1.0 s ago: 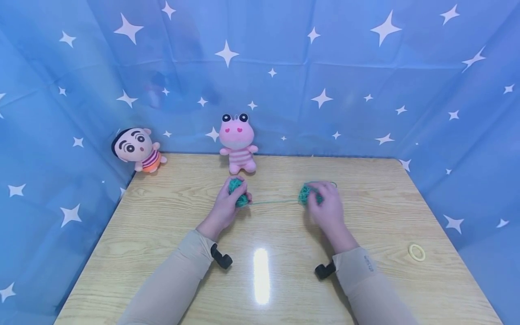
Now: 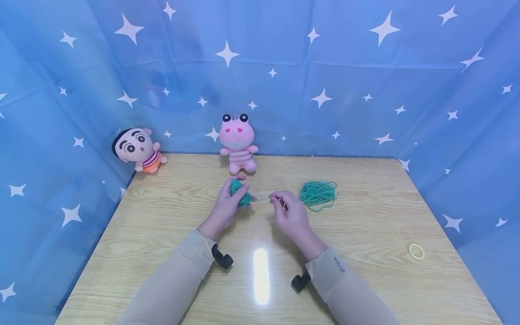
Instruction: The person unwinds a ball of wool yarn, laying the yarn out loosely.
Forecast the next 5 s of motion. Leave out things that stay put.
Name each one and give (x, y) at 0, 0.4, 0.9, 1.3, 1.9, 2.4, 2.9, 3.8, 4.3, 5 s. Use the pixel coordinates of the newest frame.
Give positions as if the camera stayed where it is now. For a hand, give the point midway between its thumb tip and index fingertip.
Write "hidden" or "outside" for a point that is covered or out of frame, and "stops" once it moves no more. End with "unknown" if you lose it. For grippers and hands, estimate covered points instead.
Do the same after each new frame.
right hand: (277, 199) (287, 194) (303, 190) (319, 187) (336, 182) (344, 182) (354, 184) (280, 196) (273, 200) (279, 198)

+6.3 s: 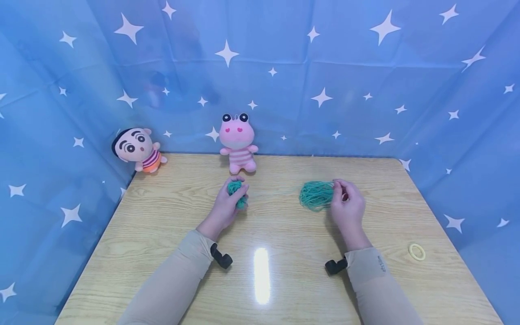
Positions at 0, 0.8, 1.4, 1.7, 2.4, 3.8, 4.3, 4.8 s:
loose pile of teal yarn: (316, 194) (316, 194) (315, 189) stops
right hand: (342, 182) (344, 192) (314, 196) (312, 189) (261, 206) (323, 192) (339, 189) (340, 197)

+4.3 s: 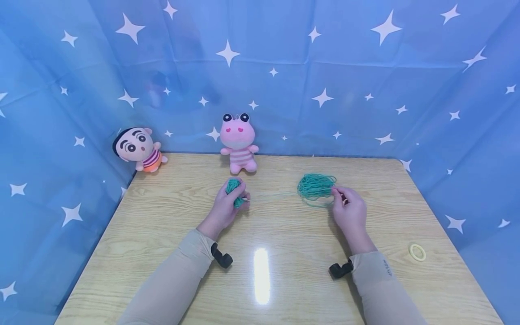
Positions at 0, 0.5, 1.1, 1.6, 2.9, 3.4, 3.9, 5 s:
teal yarn ball: (235, 192) (237, 192) (243, 196) (238, 196) (246, 197) (239, 195) (234, 192) (241, 200)
left hand: (250, 185) (252, 184) (260, 189) (256, 190) (260, 189) (255, 186) (245, 180) (258, 190)
right hand: (339, 189) (341, 197) (270, 197) (283, 196) (322, 192) (335, 189) (346, 196) (266, 205)

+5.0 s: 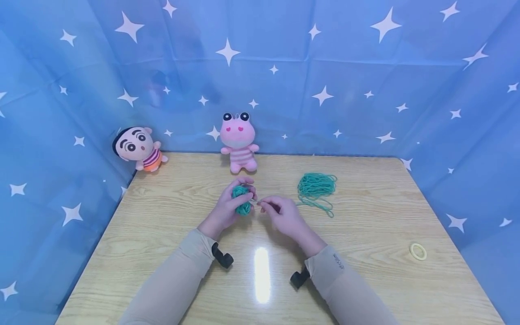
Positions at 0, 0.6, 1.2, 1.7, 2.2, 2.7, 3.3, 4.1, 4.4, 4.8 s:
teal yarn ball: (241, 200) (248, 205) (244, 192) (237, 189) (235, 193) (238, 193) (243, 197) (244, 190) (239, 192) (231, 189)
left hand: (259, 189) (267, 200) (261, 192) (251, 181) (246, 179) (255, 184) (263, 190) (260, 191) (254, 187) (247, 181)
right hand: (266, 205) (297, 184) (315, 186) (331, 185) (345, 187) (339, 195) (265, 199) (305, 190) (314, 191) (331, 190)

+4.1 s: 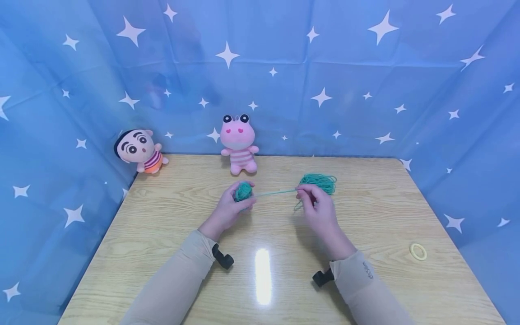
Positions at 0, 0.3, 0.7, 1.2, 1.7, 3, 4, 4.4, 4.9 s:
teal yarn ball: (244, 191) (239, 193) (231, 190) (235, 191) (238, 194) (243, 196) (238, 194) (239, 195) (244, 196)
left hand: (260, 192) (254, 188) (247, 182) (252, 186) (254, 185) (258, 192) (252, 189) (255, 186) (258, 188)
right hand: (304, 191) (314, 192) (331, 191) (349, 196) (339, 200) (289, 190) (332, 188) (347, 195) (316, 193)

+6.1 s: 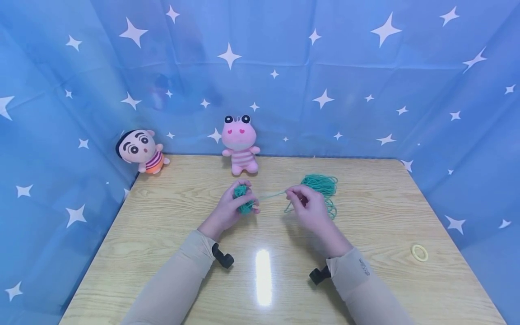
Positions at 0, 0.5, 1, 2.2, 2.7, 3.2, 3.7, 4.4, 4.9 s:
left hand: (258, 191) (255, 188) (253, 189) (256, 187) (259, 197) (261, 199) (265, 203) (260, 191) (262, 206)
right hand: (294, 194) (317, 192) (332, 196) (350, 200) (302, 198) (268, 205) (269, 207) (281, 194) (291, 190)

